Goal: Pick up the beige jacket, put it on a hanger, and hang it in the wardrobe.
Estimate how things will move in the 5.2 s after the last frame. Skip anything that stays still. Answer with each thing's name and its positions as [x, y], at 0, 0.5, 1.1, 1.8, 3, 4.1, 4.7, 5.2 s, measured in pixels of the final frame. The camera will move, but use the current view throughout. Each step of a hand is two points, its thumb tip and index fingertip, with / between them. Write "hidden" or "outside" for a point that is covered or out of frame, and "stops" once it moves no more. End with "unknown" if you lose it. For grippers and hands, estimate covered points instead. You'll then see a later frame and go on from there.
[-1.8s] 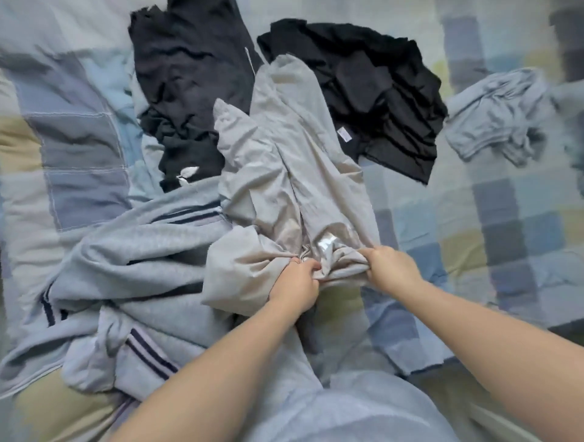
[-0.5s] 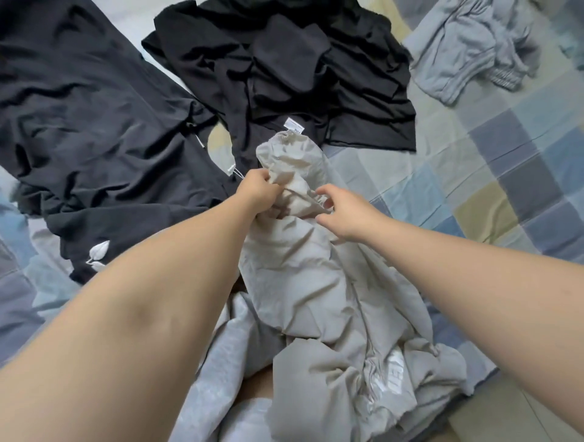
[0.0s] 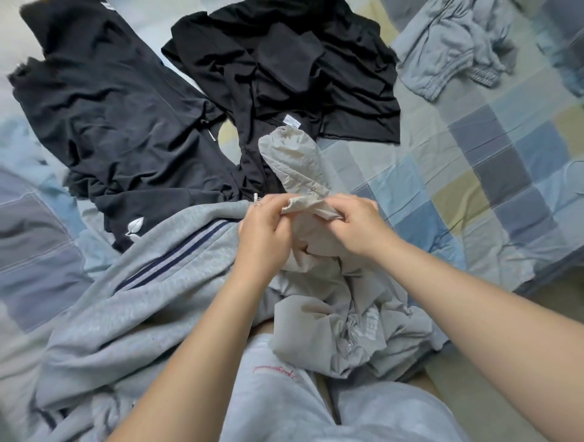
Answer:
beige zip jacket: [328, 278] [499, 343] hidden hidden hidden hidden hidden hidden
left hand: [286, 214]/[305, 200] [568, 229]/[540, 233] unknown
right hand: [322, 215]/[322, 224] outside/[569, 250] unknown

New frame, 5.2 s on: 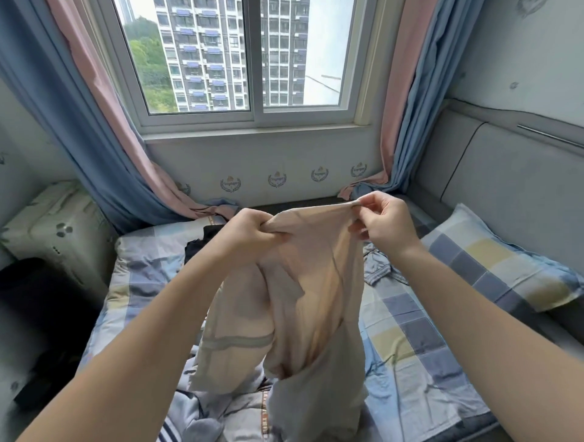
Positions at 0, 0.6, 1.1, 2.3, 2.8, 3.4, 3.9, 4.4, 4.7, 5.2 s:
beige zip jacket: [297, 324] [288, 337] [289, 324] [289, 327] [295, 310] [338, 327] [281, 331] [295, 331] [298, 346] [289, 347]
left hand: [289, 233]/[275, 241] [297, 223]/[295, 235] [267, 194]/[269, 207] [286, 231]/[291, 242] [230, 240]/[242, 239] [295, 274]/[304, 279] [290, 264]/[298, 278] [289, 282]/[293, 293] [304, 294]/[319, 296] [279, 260]/[297, 264]
right hand: [359, 208]/[354, 210] [299, 265]/[302, 251] [308, 290]/[309, 307] [294, 319]/[294, 302] [345, 286]/[336, 292] [343, 299]/[347, 286] [307, 326]/[303, 283] [368, 253]/[360, 258] [333, 254]/[322, 237] [297, 344]/[300, 330]

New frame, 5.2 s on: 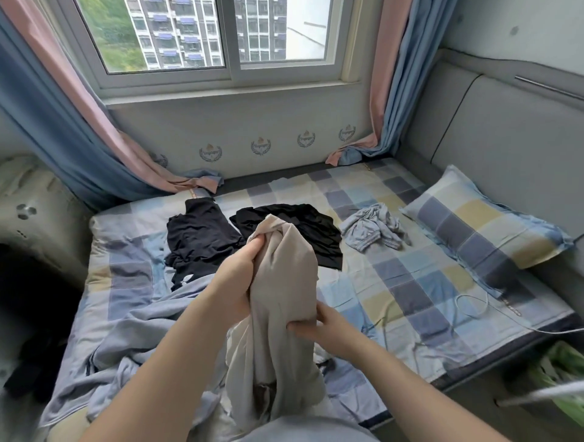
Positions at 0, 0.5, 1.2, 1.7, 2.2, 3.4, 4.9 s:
beige zip jacket: [278, 328] [283, 332] [283, 325] [291, 325] [312, 345] [285, 341] [308, 321]
left hand: [262, 236]/[282, 240] [259, 258]/[250, 250] [281, 248]/[290, 252] [249, 261]/[245, 262] [337, 301]/[332, 285] [277, 263]/[295, 264] [281, 319]/[284, 313]
right hand: [286, 324]/[289, 307] [331, 253]/[339, 269] [303, 335]/[301, 309] [350, 268]/[355, 274] [322, 249]/[339, 263] [311, 303]/[326, 327] [354, 278]/[334, 271]

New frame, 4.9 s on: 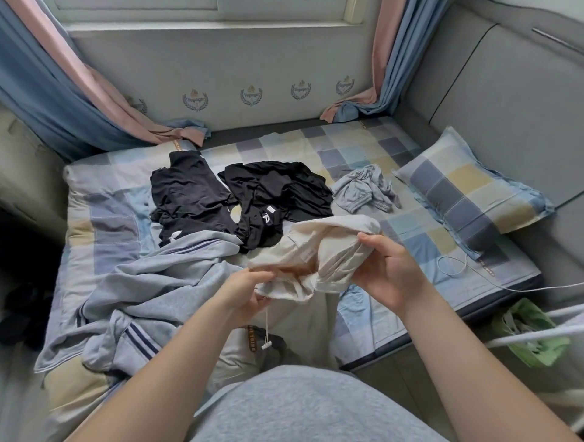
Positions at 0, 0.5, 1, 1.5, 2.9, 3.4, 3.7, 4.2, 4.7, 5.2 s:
beige zip jacket: [306, 278] [331, 314] [387, 380] outside hidden hidden hidden hidden hidden hidden
left hand: [277, 276]/[280, 270] [313, 302]/[313, 307] [373, 345]/[384, 353] outside unknown
right hand: [357, 237]/[336, 229] [406, 299]/[400, 294] outside outside unknown

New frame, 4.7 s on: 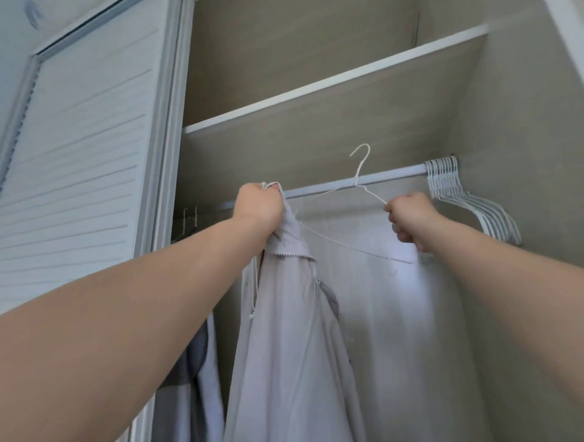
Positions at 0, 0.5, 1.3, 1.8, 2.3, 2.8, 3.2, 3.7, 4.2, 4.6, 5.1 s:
beige zip jacket: [292, 333] [190, 355] hidden hidden hidden hidden hidden hidden hidden hidden hidden
white wire hanger: [360, 214] [354, 279] hidden hidden hidden hidden hidden hidden hidden hidden hidden
left hand: [272, 189]/[264, 198] [167, 88]/[163, 101] unknown
right hand: [392, 210]/[388, 206] [353, 199]/[362, 206] unknown

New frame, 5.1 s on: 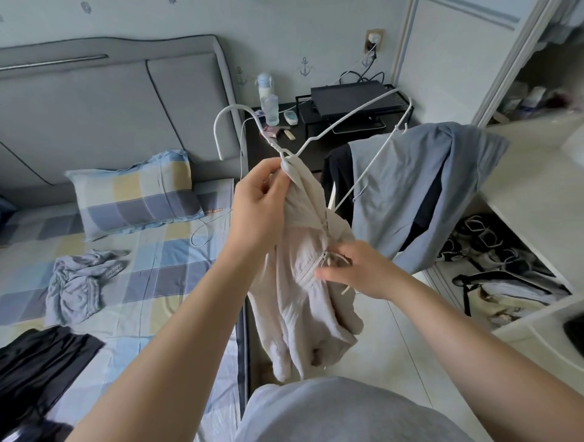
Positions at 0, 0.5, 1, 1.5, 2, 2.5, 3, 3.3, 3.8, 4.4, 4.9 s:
beige zip jacket: [301, 278] [298, 291] [299, 292] [307, 290] [338, 305] [372, 310] [369, 305] [359, 291] [351, 297] [355, 301] [341, 294]
white wire hanger: [306, 178] [294, 210] [293, 214] [296, 235] [335, 243] [380, 247] [382, 237] [386, 231] [380, 236] [337, 212] [334, 207]
left hand: [284, 171]/[299, 168] [270, 190]/[262, 212] [271, 195]/[281, 211] [287, 215]/[291, 229] [313, 225]/[307, 227] [256, 202]/[255, 204] [306, 208]/[301, 192] [269, 231]/[265, 220] [253, 224]/[257, 217] [254, 213]/[270, 207] [257, 207]/[273, 196]
right hand: [316, 271]/[333, 275] [367, 268]/[349, 248] [384, 260]/[384, 265] [406, 197]/[388, 198] [351, 212]/[352, 211] [387, 222]/[390, 245] [395, 209]/[397, 239] [399, 197]/[396, 218] [390, 205]/[391, 227] [423, 242]/[422, 225] [449, 217]/[470, 232]

